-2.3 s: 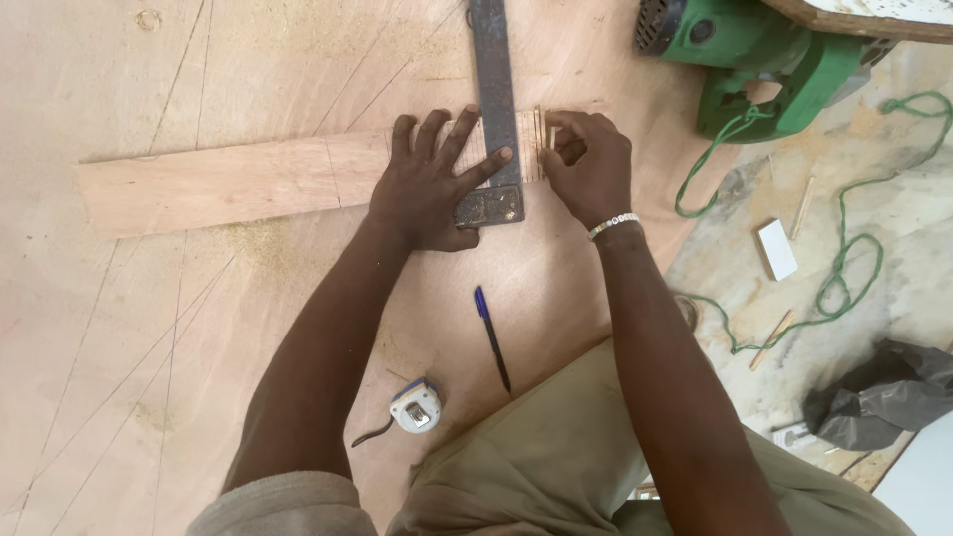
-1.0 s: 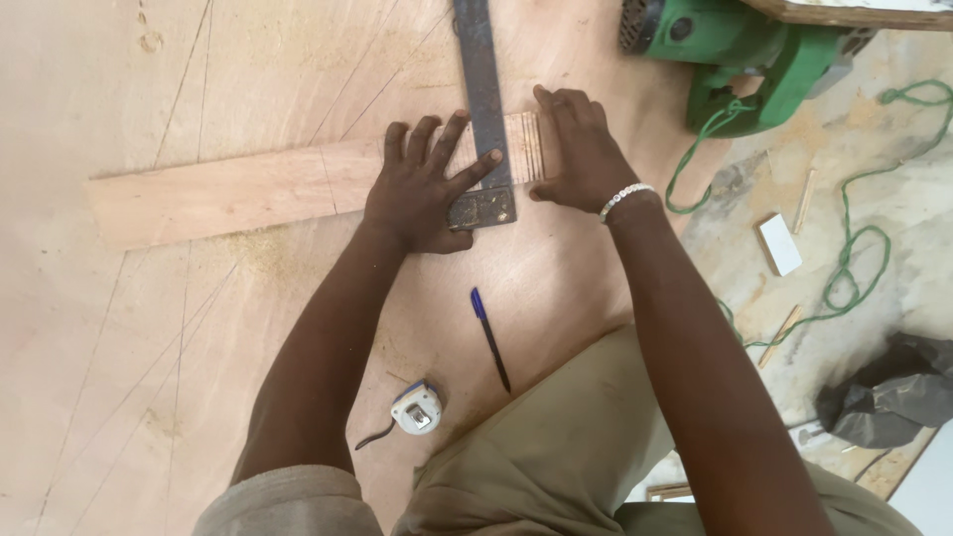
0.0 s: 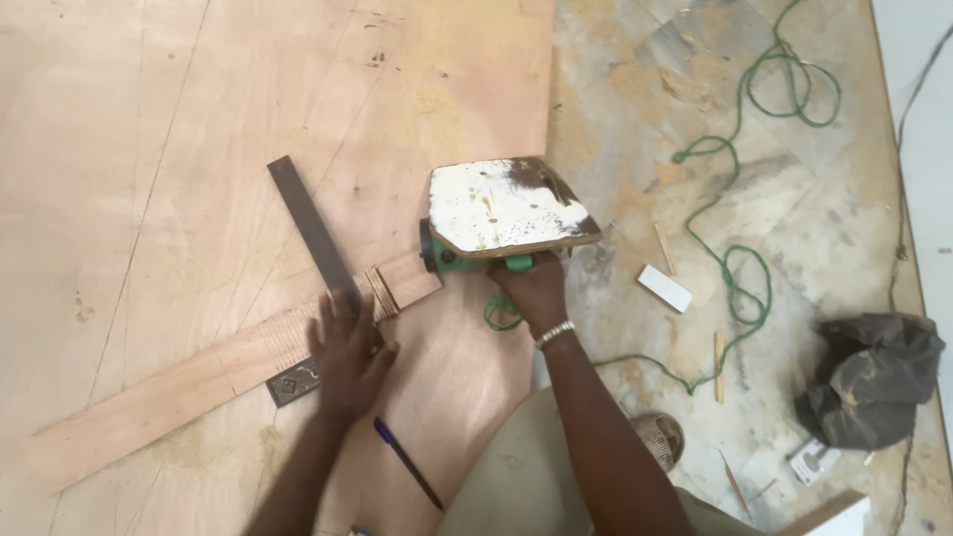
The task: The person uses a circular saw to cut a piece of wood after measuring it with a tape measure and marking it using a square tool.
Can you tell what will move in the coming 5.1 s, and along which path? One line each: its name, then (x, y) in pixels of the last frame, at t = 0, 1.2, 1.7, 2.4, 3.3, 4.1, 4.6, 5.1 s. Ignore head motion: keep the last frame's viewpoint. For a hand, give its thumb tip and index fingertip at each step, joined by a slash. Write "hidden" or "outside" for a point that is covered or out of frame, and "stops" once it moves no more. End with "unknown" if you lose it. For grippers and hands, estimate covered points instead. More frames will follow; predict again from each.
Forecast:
green circular saw with wooden base plate: (503, 231) (623, 518) outside outside outside stops
dark metal try square: (325, 268) (367, 298) stops
left hand: (394, 344)/(368, 297) (522, 409)/(522, 365) (538, 431)/(518, 385) (537, 441)/(516, 395) (504, 404)/(484, 375) (501, 413)/(488, 384) (501, 413)/(488, 385) (503, 472)/(472, 421)
right hand: (490, 261)/(509, 241) outside outside outside outside outside outside outside

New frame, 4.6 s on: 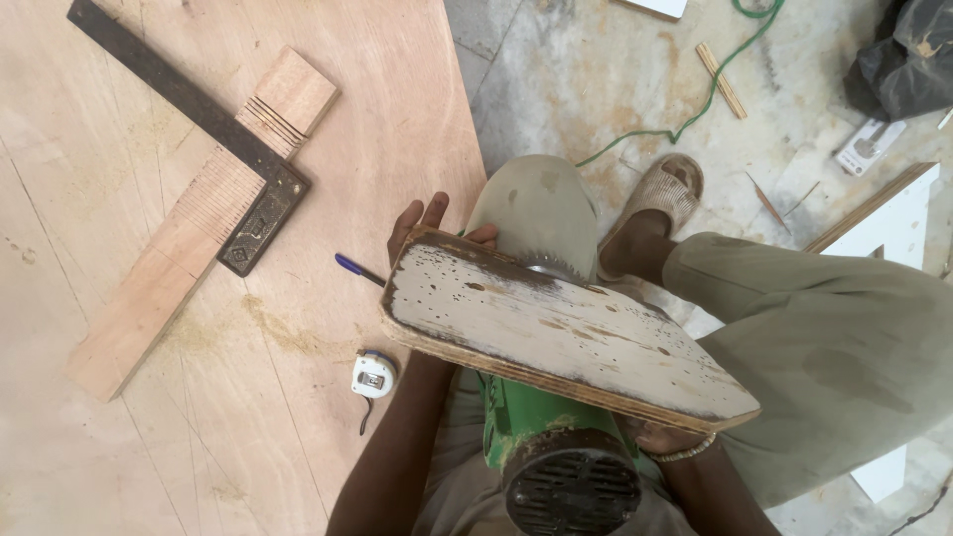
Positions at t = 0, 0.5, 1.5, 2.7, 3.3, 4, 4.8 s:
green circular saw with wooden base plate: (566, 372) (568, 365) (589, 384) (454, 55) outside outside outside
dark metal try square: (220, 124) (220, 124) (220, 124) (162, 106) (150, 87) (172, 72) (149, 77)
left hand: (433, 242)/(415, 201) (454, 301)/(410, 247) (439, 315)/(461, 357) (250, 232)/(204, 140) (265, 239)/(207, 133) (267, 235)/(197, 122) (264, 235)/(200, 124)
right hand: (685, 370)/(639, 357) (692, 362)/(647, 334) (696, 384)/(649, 366) (509, 118)/(505, 91) outside (286, 153)/(302, 155) outside

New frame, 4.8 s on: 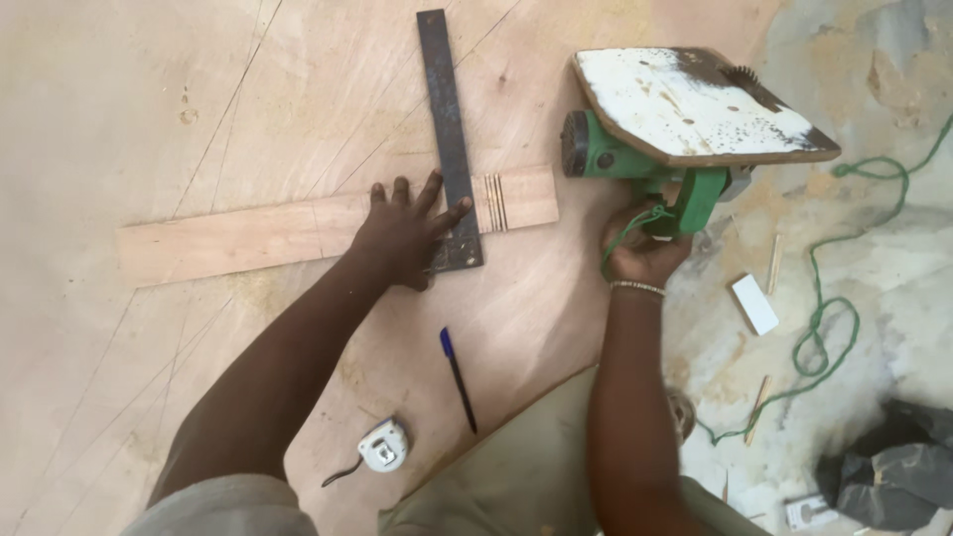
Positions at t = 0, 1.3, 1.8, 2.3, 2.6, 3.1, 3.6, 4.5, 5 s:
green circular saw with wooden base plate: (688, 137) (555, 271) (552, 264) (556, 263) stops
dark metal try square: (453, 156) (471, 177) (472, 191) (475, 192) (475, 190) (479, 191) stops
left hand: (423, 282)/(469, 199) (438, 283)/(481, 198) (439, 285)/(479, 196) (442, 288)/(480, 197) (442, 283)/(481, 193) (442, 281)/(484, 194) (445, 281)/(487, 194) stops
right hand: (690, 199)/(674, 187) (616, 288)/(590, 288) (631, 265)/(590, 285) (635, 270)/(597, 289) (637, 268)/(598, 288) (643, 267)/(602, 287) (638, 272)/(599, 287) (641, 264)/(605, 284) (643, 266)/(606, 283)

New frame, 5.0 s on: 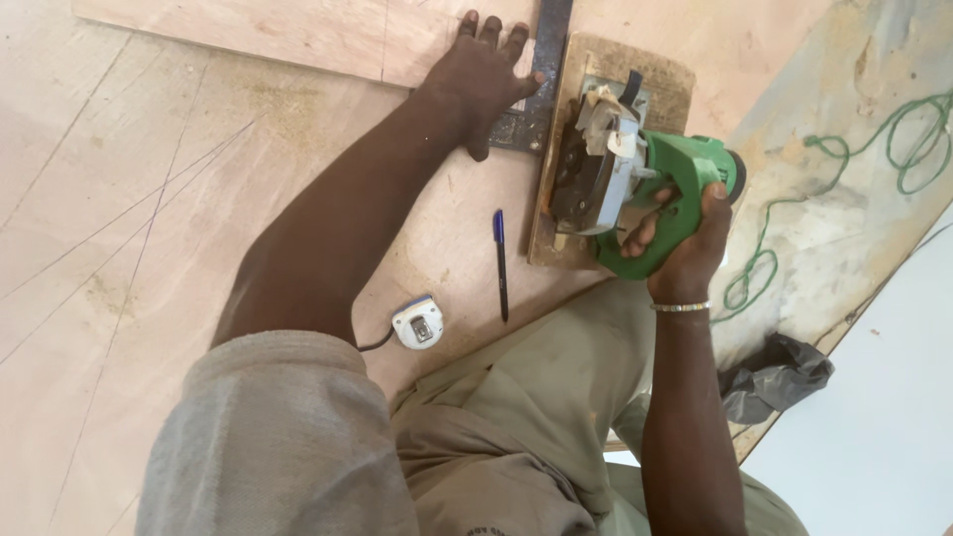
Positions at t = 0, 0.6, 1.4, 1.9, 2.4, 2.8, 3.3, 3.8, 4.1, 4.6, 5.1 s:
green circular saw with wooden base plate: (628, 161) (627, 160) (627, 155) (634, 142) (635, 119) (640, 95) (688, 78) (672, 171) (647, 170) (625, 162) (625, 151)
dark metal try square: (546, 63) (545, 69) (546, 69) (547, 68) (543, 58) (547, 51) (543, 48) (549, 38) (547, 48) (541, 56) (541, 58)
right hand: (724, 185)/(663, 196) (723, 186)/(663, 201) (731, 180)/(666, 197) (738, 163)/(675, 182) (742, 129)/(675, 154) (749, 101)/(682, 128) (807, 75)/(748, 87) (707, 211)/(714, 188) (674, 207)/(678, 182) (650, 214)/(656, 188) (653, 207)/(660, 185)

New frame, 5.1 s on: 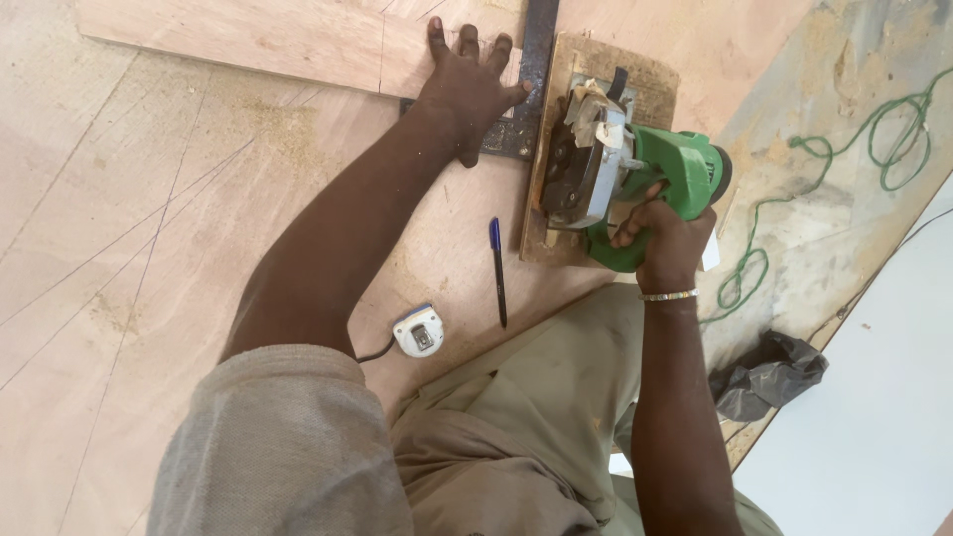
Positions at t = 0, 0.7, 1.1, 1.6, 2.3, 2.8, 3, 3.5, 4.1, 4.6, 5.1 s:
green circular saw with wooden base plate: (616, 156) (622, 118) (627, 83) (735, 90) (640, 172) (614, 152) (618, 150) (611, 144) (614, 123) (620, 86) (663, 22)
dark metal try square: (532, 71) (533, 58) (535, 46) (530, 49) (527, 53) (516, 55) (517, 53) (517, 58) (517, 53) (518, 41) (513, 11)
left hand: (458, 163)/(529, 82) (457, 161)/(528, 82) (451, 158)/(524, 84) (450, 160)/(520, 83) (456, 156)/(521, 69) (451, 156)/(518, 64) (452, 153)/(516, 61) (451, 152)/(518, 57) (449, 150)/(518, 61) (445, 151)/(514, 64) (439, 140)/(506, 58)
right hand: (646, 209)/(651, 188) (656, 165)/(659, 147) (664, 125)/(667, 108) (796, 139)/(795, 104) (678, 212)/(677, 182) (647, 201)/(646, 175) (653, 203)/(651, 177) (646, 202)/(645, 180) (650, 177)/(650, 159) (654, 131)/(654, 116) (715, 56)/(716, 24)

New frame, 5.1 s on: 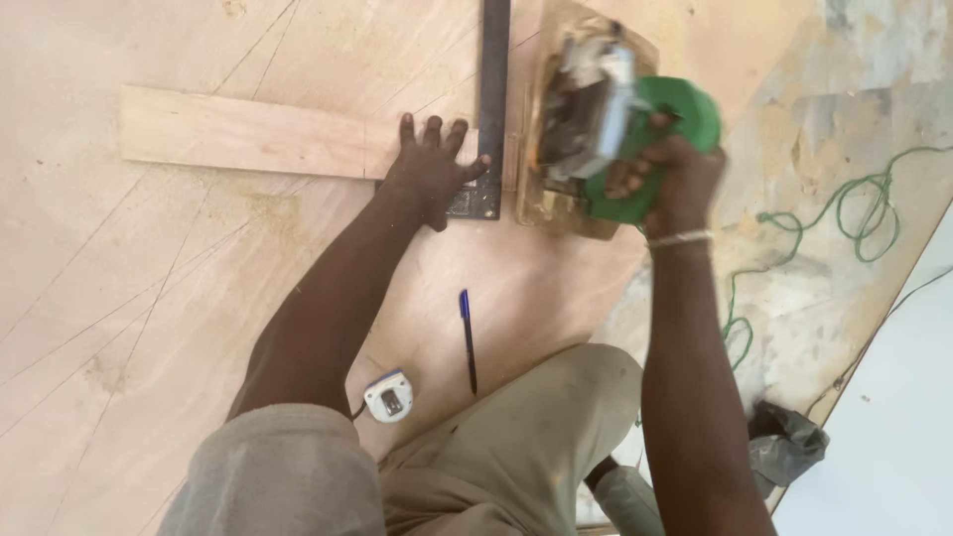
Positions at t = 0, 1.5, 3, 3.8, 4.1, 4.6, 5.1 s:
green circular saw with wooden base plate: (608, 122) (709, 133) stops
dark metal try square: (491, 116) (471, 130) (487, 121) (486, 131) (486, 134) stops
thin plywood sliver: (546, 140) (546, 140) (547, 109) (549, 163) stops
thin plywood sliver: hidden (535, 92) (535, 92) (538, 167) stops
left hand: (436, 222)/(490, 152) (419, 243)/(467, 169) (444, 254)/(483, 180) stops
right hand: (658, 144)/(654, 119) (672, 176)/(664, 175) (544, 108)/(566, 95) (534, 188)/(542, 149) (532, 195)/(541, 152) (528, 189)/(542, 156) (526, 186)/(546, 182)

